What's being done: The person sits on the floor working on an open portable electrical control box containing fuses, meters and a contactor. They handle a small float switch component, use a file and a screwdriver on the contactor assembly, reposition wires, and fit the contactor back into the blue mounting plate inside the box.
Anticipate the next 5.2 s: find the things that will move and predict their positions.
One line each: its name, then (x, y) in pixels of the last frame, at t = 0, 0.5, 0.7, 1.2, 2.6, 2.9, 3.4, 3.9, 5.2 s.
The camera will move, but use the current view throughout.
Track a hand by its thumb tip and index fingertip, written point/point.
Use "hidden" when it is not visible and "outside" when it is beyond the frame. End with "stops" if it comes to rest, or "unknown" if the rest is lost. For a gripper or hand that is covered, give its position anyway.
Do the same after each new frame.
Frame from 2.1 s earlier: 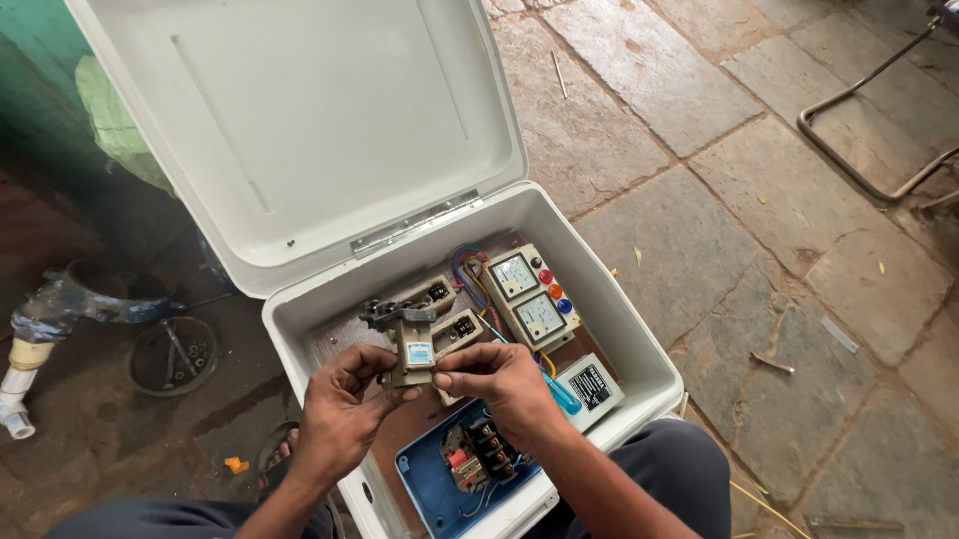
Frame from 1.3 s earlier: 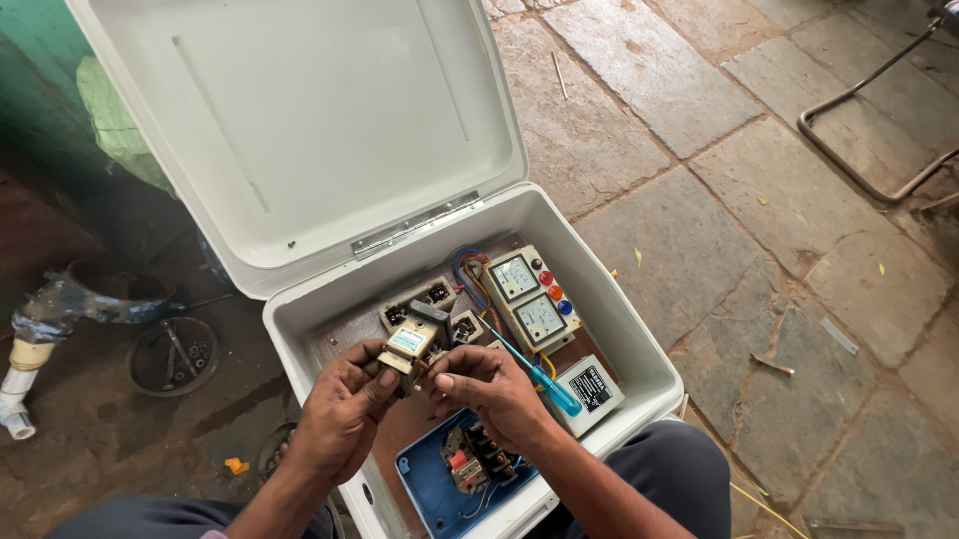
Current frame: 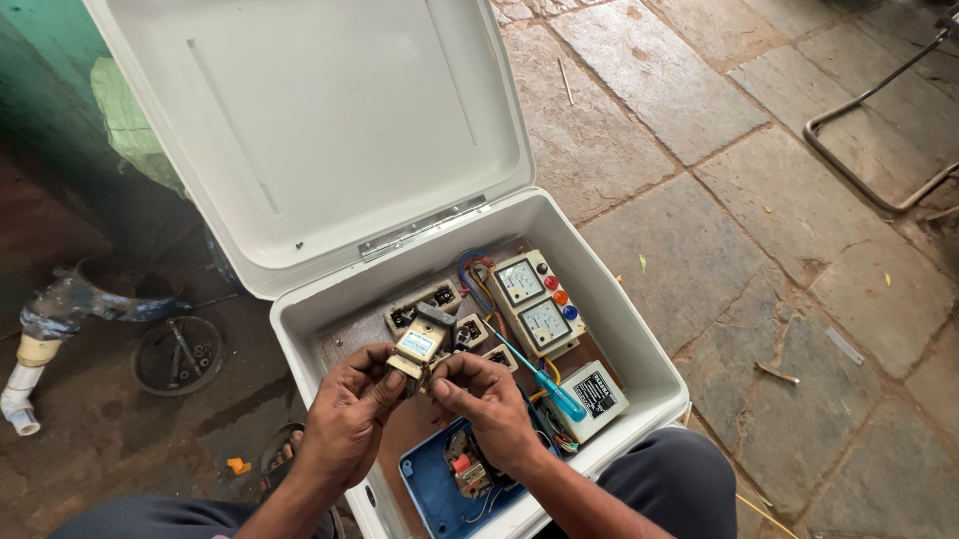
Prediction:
small metal and black contactor part with blue-white label: (421, 343) (420, 343) (421, 345) (416, 344) (392, 392) (360, 370) (375, 369) (387, 379) (401, 382)
left hand: (396, 373)/(406, 353) (392, 371)/(408, 353) (393, 371)/(408, 352) (390, 370)/(406, 355) (405, 404)/(396, 364) (378, 388)/(366, 353) (393, 379)/(385, 356) (416, 380)/(398, 353) (420, 393)/(388, 345)
right hand: (440, 384)/(433, 387) (427, 391)/(421, 394) (427, 394)/(418, 396) (424, 396)/(414, 397) (438, 389)/(424, 349) (434, 406)/(444, 409) (431, 398)/(440, 403) (457, 365)/(462, 361) (441, 387)/(428, 374)

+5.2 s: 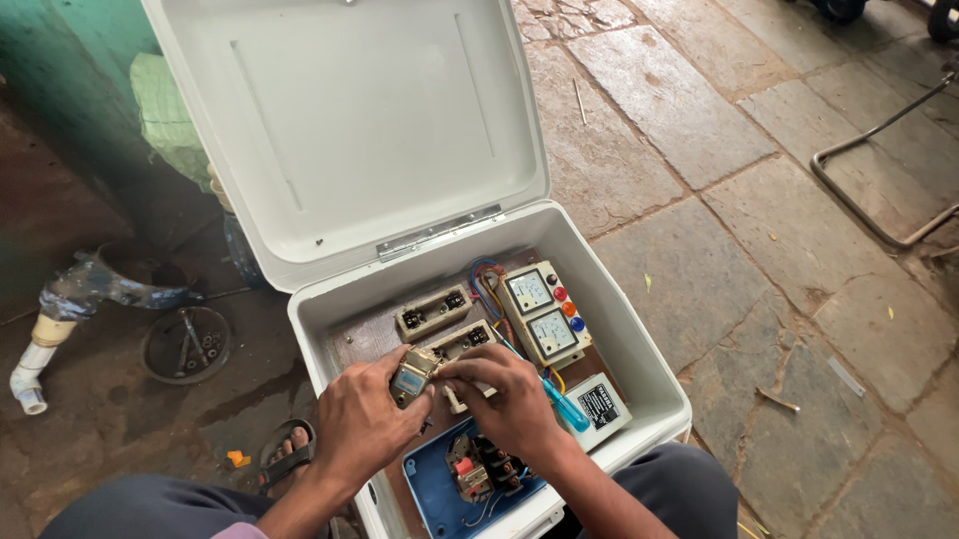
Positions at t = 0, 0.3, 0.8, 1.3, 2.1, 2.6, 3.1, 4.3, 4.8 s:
small metal and black contactor part with blue-white label: (414, 379) (412, 379) (414, 379) (411, 381) (414, 384) (422, 397) (419, 396) (487, 395) (487, 394)
left hand: (431, 391)/(402, 343) (430, 391)/(399, 343) (426, 401)/(402, 341) (425, 394)/(411, 345) (420, 406)/(419, 362) (419, 379)/(434, 387) (415, 366)/(428, 398) (481, 405)/(474, 397) (475, 399)/(472, 398)
right hand: (453, 386)/(441, 372) (460, 388)/(439, 369) (456, 391)/(443, 377) (452, 391)/(449, 387) (461, 386)/(459, 383) (472, 380)/(472, 360) (493, 351)/(497, 316) (531, 361)/(498, 363) (524, 351)/(496, 366)

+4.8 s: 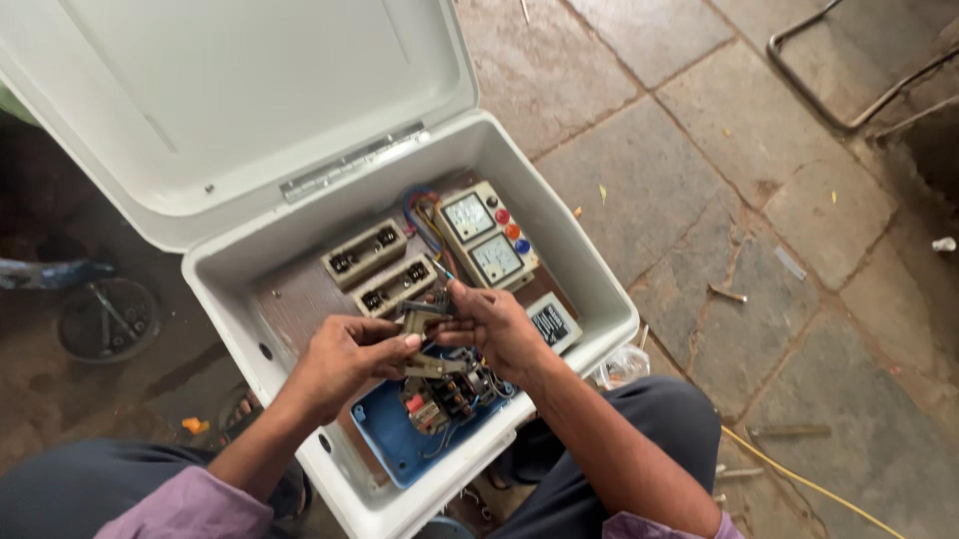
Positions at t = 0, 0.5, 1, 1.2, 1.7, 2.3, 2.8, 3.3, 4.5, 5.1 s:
left hand: (412, 340)/(413, 338) (411, 346)/(411, 338) (409, 368)/(407, 356) (410, 361)/(404, 345) (411, 347)/(407, 343) (411, 355)/(408, 341) (414, 356)/(414, 345) (417, 350)/(411, 346) (409, 335)/(411, 339) (409, 337)/(410, 341)
right hand: (460, 283)/(434, 303) (459, 287)/(431, 286) (459, 297)/(432, 297) (461, 296)/(432, 302) (460, 284)/(435, 298) (456, 291)/(437, 308) (457, 287)/(443, 283) (449, 287)/(433, 305) (452, 284)/(431, 311) (444, 292)/(427, 315)

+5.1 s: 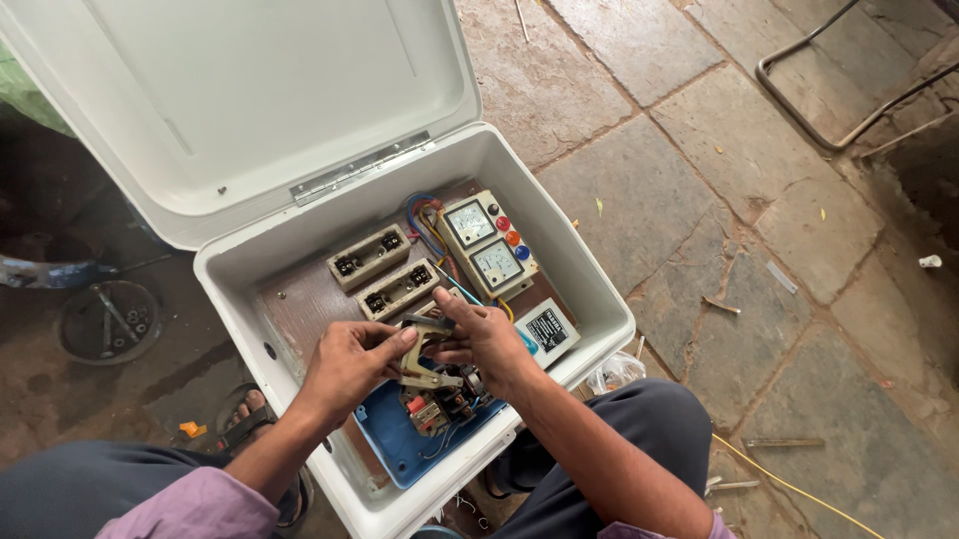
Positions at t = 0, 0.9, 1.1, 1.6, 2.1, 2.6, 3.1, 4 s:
small metal and black contactor part with blue-white label: (424, 350) (391, 306) (392, 305) (411, 317) (407, 348) (390, 294) (351, 329) (331, 341)
left hand: (413, 336)/(412, 342) (375, 302)/(385, 272) (382, 306)/(390, 275) (394, 343)/(398, 299) (383, 369)/(339, 323) (380, 322)/(330, 266) (343, 339)/(323, 275) (326, 301)/(302, 276)
right hand: (447, 292)/(430, 316) (459, 343)/(445, 329) (489, 341)/(445, 339) (523, 324)/(479, 314) (472, 339)/(459, 325) (486, 305)/(482, 295) (471, 323)/(477, 298) (502, 313)/(508, 291)

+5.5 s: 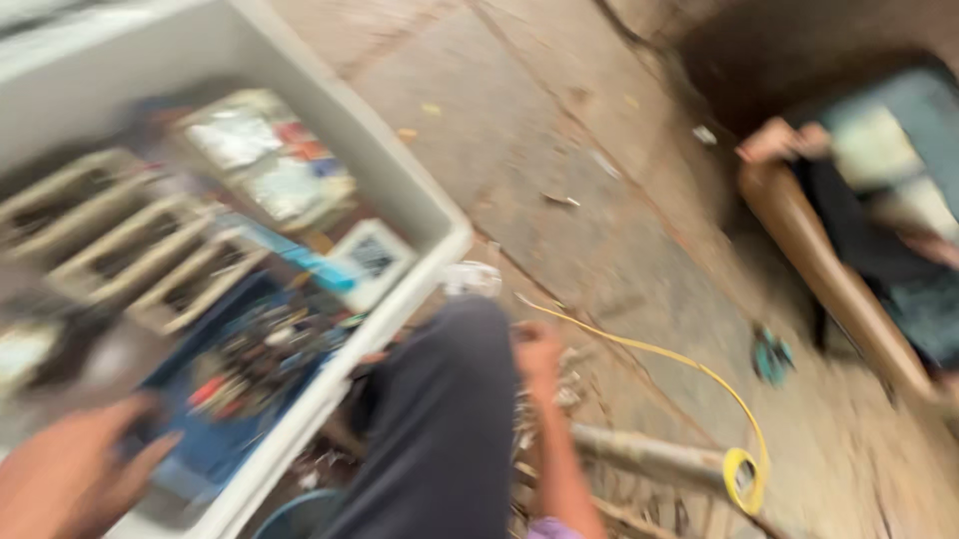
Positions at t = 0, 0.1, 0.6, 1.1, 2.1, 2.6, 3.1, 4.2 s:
long thin flat metal file: hidden hidden (462, 325) hidden hidden hidden hidden (266, 527)
left hand: (187, 438)/(175, 422) (232, 399)/(217, 387) (258, 387)/(244, 378) (147, 525)/(128, 512) outside outside outside outside
right hand: (514, 318)/(516, 316) (480, 343)/(484, 344) (437, 318)/(446, 310) (512, 261)/(518, 246) (271, 377)/(248, 352) (338, 367)/(328, 345) unknown

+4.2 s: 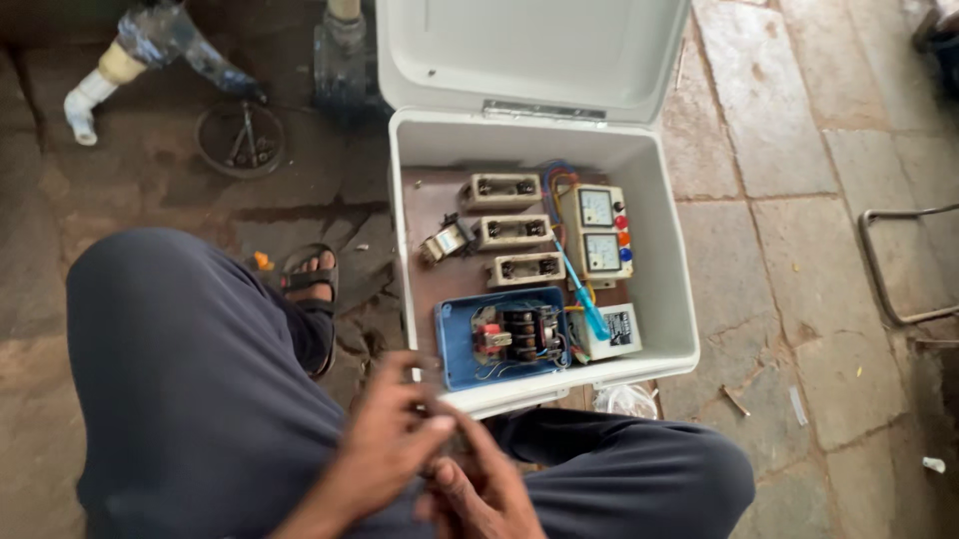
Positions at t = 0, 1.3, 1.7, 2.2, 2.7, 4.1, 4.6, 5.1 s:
long thin flat metal file: (454, 437) (512, 460) (509, 457) (518, 460) (509, 462) (491, 462) (511, 448) (511, 457)
left hand: (442, 412)/(425, 352) (487, 363)/(494, 342) (487, 359)/(496, 341) (490, 357)/(489, 340) (491, 367)/(478, 345) (481, 364)/(469, 344) (484, 358)/(480, 339) (483, 359)/(479, 339)
right hand: (450, 471)/(445, 420) (510, 338)/(510, 329) (511, 339)/(510, 329) (511, 337)/(509, 326) (511, 339)/(510, 329) (495, 388)/(498, 373) (497, 395)/(494, 373) (496, 397)/(492, 373)

